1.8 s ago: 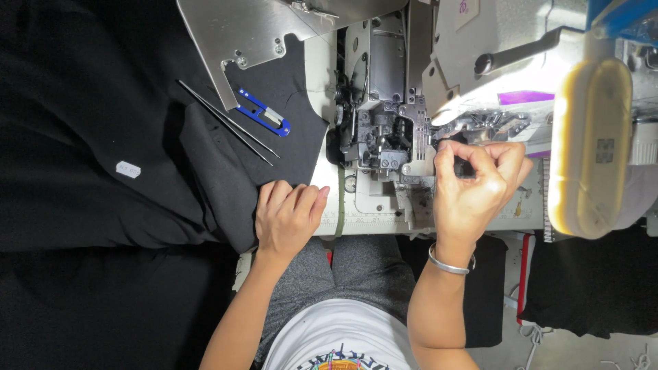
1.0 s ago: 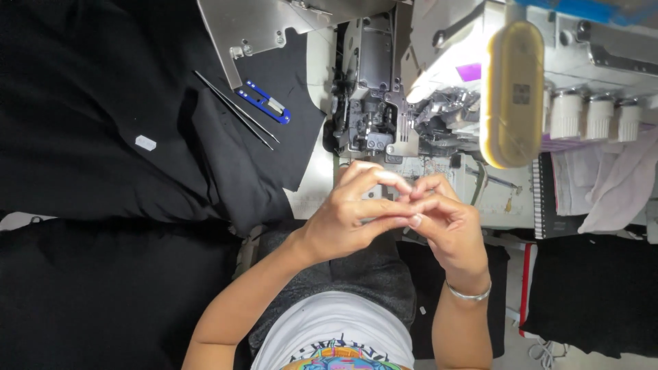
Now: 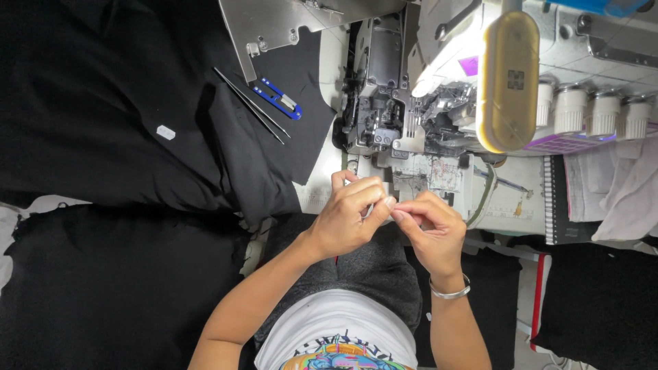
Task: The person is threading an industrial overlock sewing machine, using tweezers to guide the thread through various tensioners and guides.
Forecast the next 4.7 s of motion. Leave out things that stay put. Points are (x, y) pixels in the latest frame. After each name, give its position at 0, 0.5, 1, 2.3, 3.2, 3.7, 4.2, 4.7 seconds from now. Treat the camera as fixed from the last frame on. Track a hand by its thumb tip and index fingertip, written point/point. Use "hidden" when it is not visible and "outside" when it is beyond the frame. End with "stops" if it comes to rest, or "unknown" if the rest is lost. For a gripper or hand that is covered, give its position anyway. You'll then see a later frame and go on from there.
metal tweezers: (253, 105) (253, 105) (253, 105) (253, 105) (253, 105) (253, 105) (247, 93) (380, 222)
black sewing thread: (392, 209) (448, 137) (433, 121) (432, 120) (389, 207) (371, 201) (342, 187) (360, 214)
left hand: (393, 198)/(375, 216) (279, 151)/(274, 167) (285, 148)/(280, 163) (284, 149)/(279, 164) (383, 211)/(388, 194) (369, 200)/(368, 203) (353, 214)/(355, 206) (360, 225)/(350, 226)
right hand: (393, 209)/(394, 204) (450, 137)/(453, 137) (439, 120)/(440, 126) (437, 118)/(439, 125) (394, 210)/(392, 211) (368, 207)/(368, 204) (276, 114)/(272, 111) (368, 229)/(371, 215)

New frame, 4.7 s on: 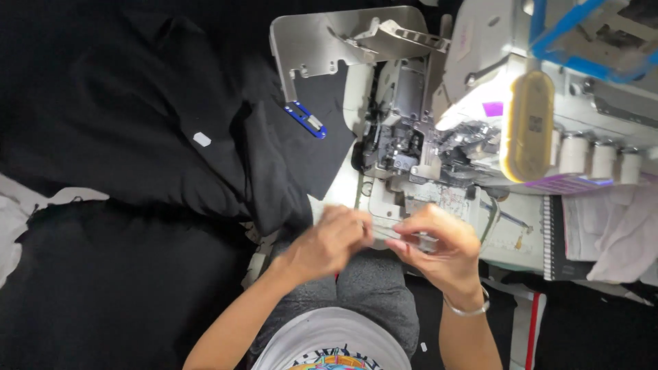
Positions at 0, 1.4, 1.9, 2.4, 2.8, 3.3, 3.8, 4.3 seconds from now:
metal tweezers: (396, 236) (513, 230) (394, 238) (394, 241) (441, 213) (448, 188) stops
black sewing thread: (373, 230) (372, 217) (369, 220) (370, 226) (437, 186) (447, 156) stops
left hand: (372, 240)/(362, 240) (365, 216)/(368, 222) (360, 215)/(362, 225) (365, 217)/(369, 226) (333, 201)/(330, 198) stops
right hand: (383, 242)/(387, 230) (508, 240)/(491, 196) (394, 240)/(393, 231) (395, 241)/(395, 238) (438, 220)/(442, 222) (446, 190)/(451, 189) (444, 186)/(450, 184) (443, 186)/(448, 183)

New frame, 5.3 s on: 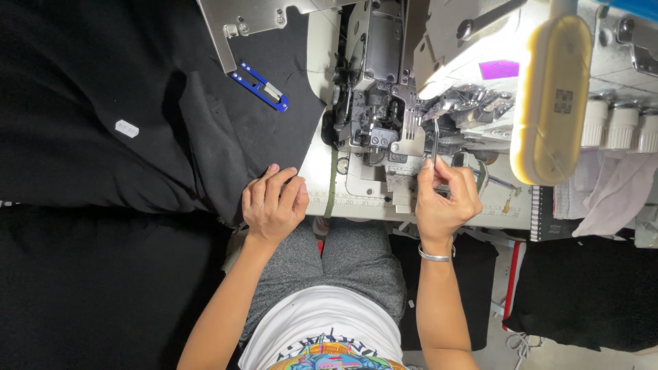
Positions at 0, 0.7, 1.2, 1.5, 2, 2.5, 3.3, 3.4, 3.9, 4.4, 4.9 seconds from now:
metal tweezers: (435, 156) (398, 225) (408, 210) (415, 246) (226, 146) (181, 69) stops
blue thread snips: (260, 87) (260, 87) (260, 87) (260, 87) (260, 87) (262, 82) (371, 254) (366, 251) (373, 255) (397, 236) (376, 255)
black sewing thread: (435, 118) (392, 205) (378, 260) (358, 230) hidden hidden (349, 246) (346, 245) (349, 246) (351, 249) (353, 252)
left hand: (302, 184)/(301, 183) (392, 208)/(395, 179) (354, 298)/(349, 307) (344, 240)/(351, 229) (363, 195)/(361, 199) (364, 194)/(366, 196) (346, 258)/(342, 257) (345, 258)/(341, 257) (346, 241)/(345, 245) (258, 212)/(251, 204) (351, 260)/(352, 240)
right hand: (432, 159)/(436, 157) (401, 232)/(407, 226) (390, 212)/(398, 195) (388, 246)/(382, 241) (256, 183)/(226, 131) (271, 103)/(267, 91) (362, 259)/(372, 257) (357, 255)/(368, 254) (357, 255)/(356, 243) (363, 247)/(375, 238) (358, 259)/(370, 256)

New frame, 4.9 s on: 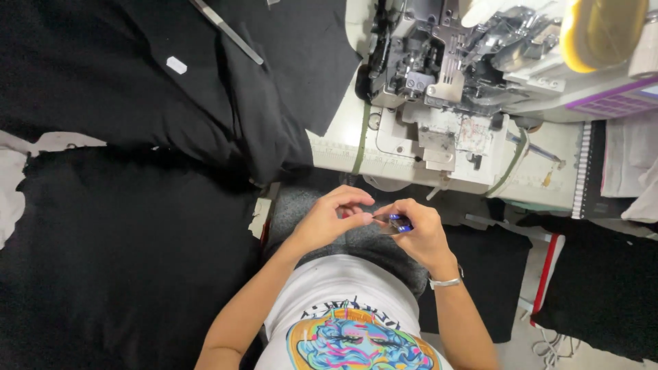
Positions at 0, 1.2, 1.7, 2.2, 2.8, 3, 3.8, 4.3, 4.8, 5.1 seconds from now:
blue thread snips: (396, 221) (251, 26) stops
black sewing thread: (372, 214) (414, 182) (414, 174) (474, 76) (469, 59) (469, 60) (471, 59) (471, 59) (470, 55) (469, 53)
left hand: (370, 222)/(372, 203) (414, 181)/(401, 188) (405, 164)/(398, 173) (337, 125)/(334, 128) stops
right hand: (377, 222)/(389, 217) (410, 189)/(412, 176) (422, 177)/(424, 171) (475, 80)/(480, 81) (478, 56)/(476, 65) (478, 55)/(476, 64) (478, 54)/(478, 61) (479, 54)/(478, 63) (479, 51)/(478, 58) (478, 49)/(478, 55)

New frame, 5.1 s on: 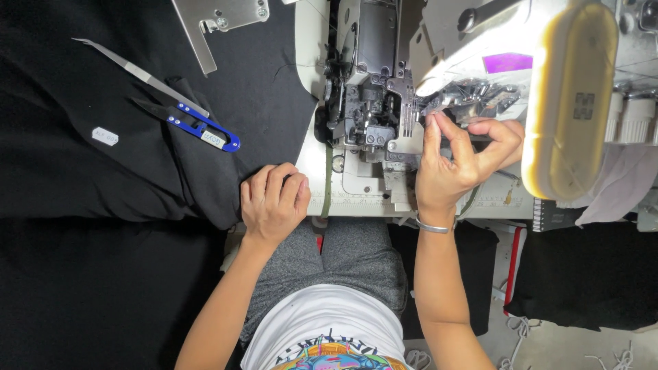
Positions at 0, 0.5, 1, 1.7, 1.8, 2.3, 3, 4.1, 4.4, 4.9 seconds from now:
metal tweezers: (145, 76) (145, 76) (122, 51) (415, 228) (452, 175) (448, 137) (447, 135) (423, 120) (422, 117) (444, 159)
black sewing thread: (431, 111) hidden hidden hidden hidden hidden hidden (403, 82) (402, 80) (394, 68)
left hand: (302, 177)/(301, 179) (294, 178)/(294, 184) (292, 186)/(288, 169) (249, 126)/(230, 105) (249, 127)/(236, 110) (265, 134)/(259, 128) (264, 135)/(261, 134) (401, 74)/(397, 67) (401, 75)/(394, 67) (395, 62)/(389, 56)
right hand: (439, 107)/(439, 114) (383, 183)/(409, 201) (152, 63)/(157, 65) (420, 241)/(394, 213) (451, 193)/(446, 183) (448, 138)/(444, 140) (448, 138)/(446, 139) (427, 127)/(424, 125) (423, 124)/(422, 123) (431, 149)/(436, 146)

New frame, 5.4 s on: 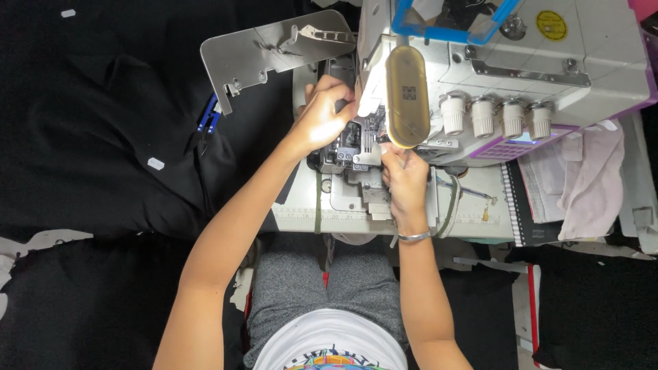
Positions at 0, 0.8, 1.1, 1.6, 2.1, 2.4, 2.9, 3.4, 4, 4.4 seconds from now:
metal tweezers: (405, 157) (435, 163) (428, 160) (437, 197) (450, 216) (451, 216) (443, 230) (440, 185) (412, 237) (376, 270)
black sewing thread: (359, 107) (338, 110) (280, 102) (261, 114) (367, 119) (341, 109) hidden hidden outside hidden
white hinged looper cover: (385, 195) (385, 195) (385, 195) (385, 195) (385, 195) (385, 195) (411, 199) (424, 159) stops
left hand: (357, 107)/(354, 105) (308, 80)/(314, 83) (235, 86)/(235, 93) (197, 105)/(198, 108) (358, 132)/(368, 112) (323, 115)/(325, 122) outside (251, 84)/(243, 49) outside outside
right hand: (382, 150)/(379, 149) (407, 164)/(400, 159) (398, 156)/(393, 148) (420, 205)/(430, 191) (428, 236)/(427, 240) (432, 231)/(430, 234) (439, 227)/(425, 231) (423, 187)/(422, 183) (398, 246)/(394, 248) (368, 275)/(366, 278)

